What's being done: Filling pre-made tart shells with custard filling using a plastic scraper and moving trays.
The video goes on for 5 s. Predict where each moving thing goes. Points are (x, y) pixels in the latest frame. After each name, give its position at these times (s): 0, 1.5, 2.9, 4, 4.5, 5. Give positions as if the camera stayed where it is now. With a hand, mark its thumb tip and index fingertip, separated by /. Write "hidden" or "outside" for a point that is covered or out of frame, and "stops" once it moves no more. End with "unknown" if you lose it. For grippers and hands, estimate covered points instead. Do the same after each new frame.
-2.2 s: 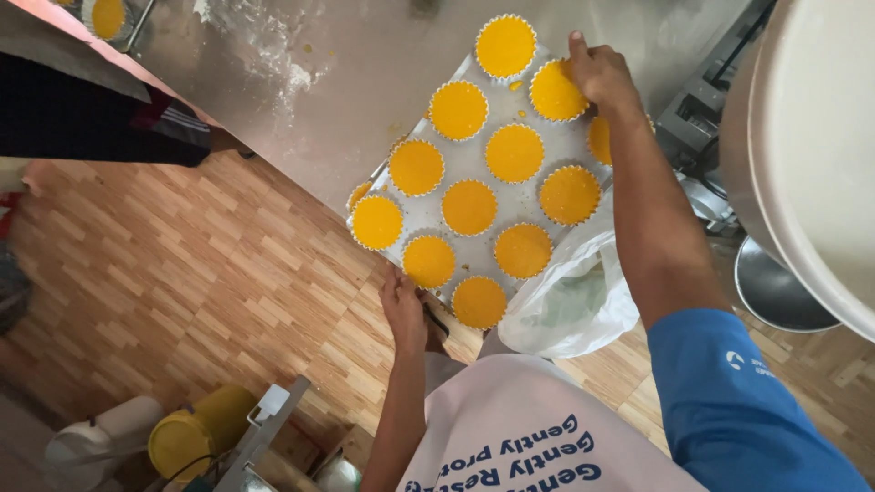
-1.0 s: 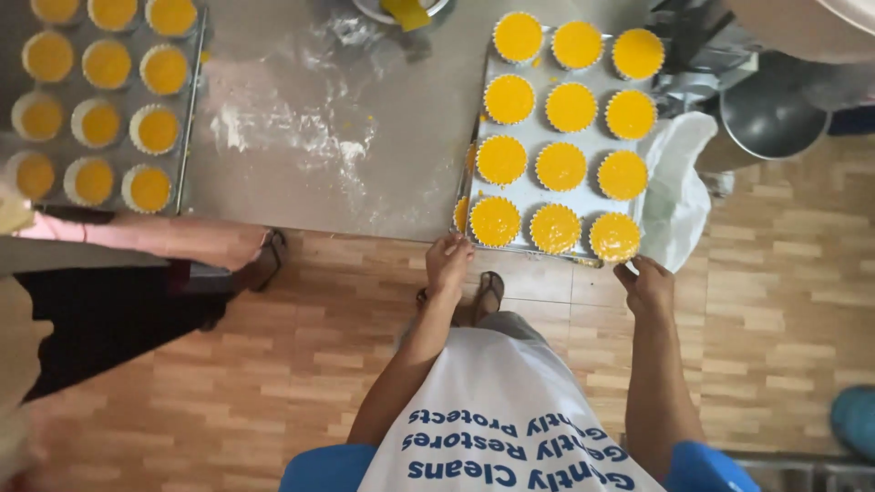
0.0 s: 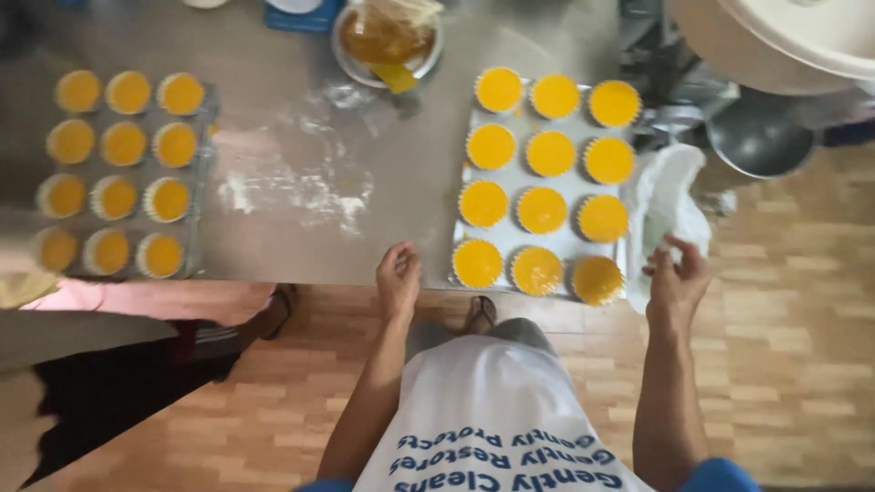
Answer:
round white bowl: (387, 40) (383, 50) (379, 196) (368, 194) stops
clear plastic bag of yellow liquid: (388, 29) (389, 40) (386, 189) (356, 185) (356, 186) (369, 185)
yellow plastic scraper: (395, 77) (395, 103) (371, 258) (391, 181) (365, 189) (372, 198)
left hand: (414, 252)/(408, 240) (349, 13)/outside (351, 150)/(331, 140) (334, 159)/(348, 161) (334, 161)/(351, 162) (347, 155)/(355, 165)
right hand: (659, 249)/(663, 235) (421, 93)/(430, 100) (394, 258)/(400, 247) (411, 177)/(415, 173) (376, 186)/(370, 179) (388, 198)/(384, 195)

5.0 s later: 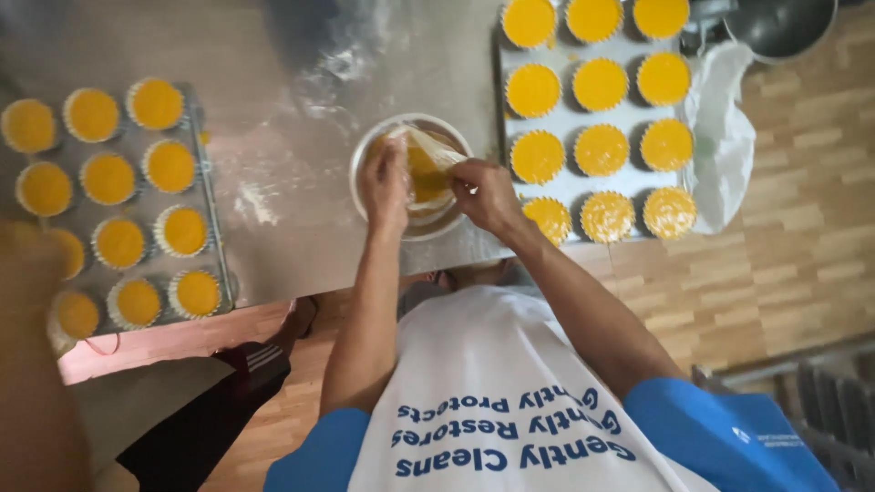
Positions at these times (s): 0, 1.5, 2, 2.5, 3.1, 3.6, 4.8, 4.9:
yellow plastic scraper: (435, 182) (558, 220) (521, 171) (425, 176) (550, 146) (553, 150) (419, 172) (423, 166)
left hand: (398, 139)/(407, 148) (382, 139)/(396, 132) (395, 136)/(403, 128) (387, 136)/(402, 142) (390, 131)/(403, 123) (386, 131)/(401, 123) (384, 128)/(399, 135) (382, 126)/(399, 135)
right hand: (453, 177)/(448, 175) (577, 223)/(572, 222) (539, 180)/(532, 166) (434, 171)/(435, 173) (574, 154)/(576, 156) (576, 152)/(574, 150) (425, 170)/(418, 168) (436, 168)/(426, 164)

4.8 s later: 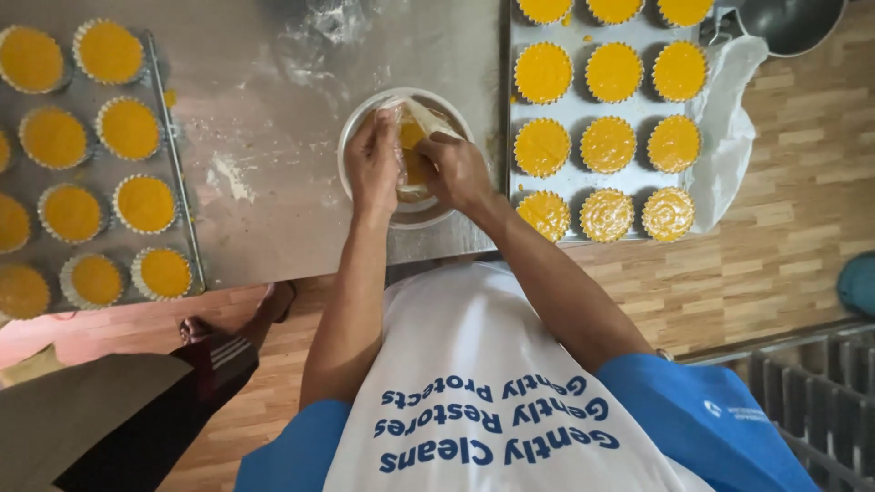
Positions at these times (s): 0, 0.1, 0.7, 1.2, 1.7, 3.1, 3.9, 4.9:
clear plastic bag of yellow liquid: (416, 148) (417, 145) (427, 145) (425, 144) (422, 143) (417, 122) stops
yellow plastic scraper: (416, 159) (421, 153) (570, 72) (564, 64) (560, 69) (441, 139) outside outside
left hand: (380, 108)/(397, 117) (379, 105)/(396, 117) (389, 93)/(406, 99) (381, 100)/(397, 112) (375, 100)/(395, 110) (377, 89)/(392, 109) (367, 94)/(384, 96) (361, 97)/(381, 94)
right hand: (422, 156)/(414, 154) (435, 156)/(424, 152) (589, 79)/(593, 75) (592, 65)/(590, 63) (582, 68)/(581, 72) (459, 129)/(458, 125) outside outside

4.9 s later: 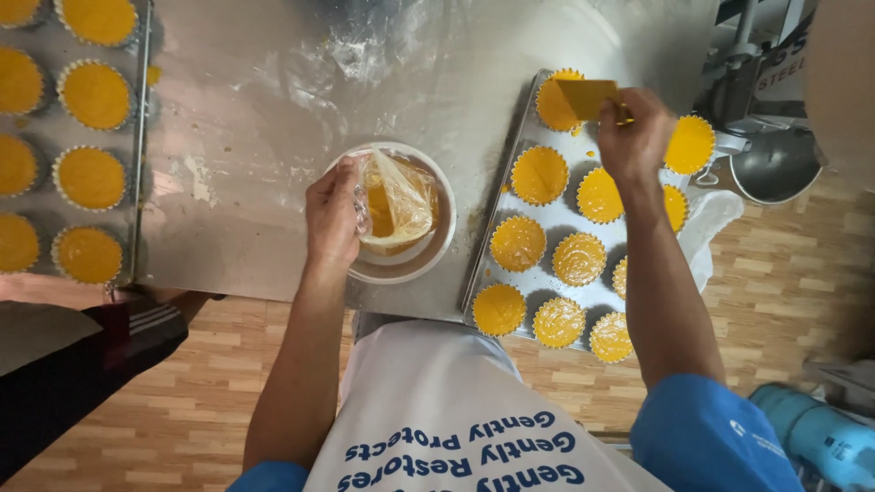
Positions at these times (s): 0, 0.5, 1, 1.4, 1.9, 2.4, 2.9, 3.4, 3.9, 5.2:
yellow plastic scraper: (588, 98) (395, 223) (406, 216) (615, 160) (659, 119) (646, 122) (698, 128) (395, 220) (412, 236) (620, 201)
left hand: (348, 162)/(370, 162) (365, 170)/(378, 173) (351, 170)/(366, 193) (361, 165)/(374, 166) (360, 158)/(377, 168) (354, 156)/(371, 174) (356, 161)/(371, 177) (367, 177)/(380, 189) (365, 174)/(373, 197) (351, 162)/(366, 183)
right hand: (608, 101)/(610, 97) (408, 223)/(402, 215) (422, 214)/(422, 207) (627, 165)/(639, 182) (683, 127)/(685, 127) (672, 127)/(670, 124) (706, 136)/(709, 152) (398, 218)/(397, 207) (437, 249)/(434, 243) (637, 212)/(641, 227)

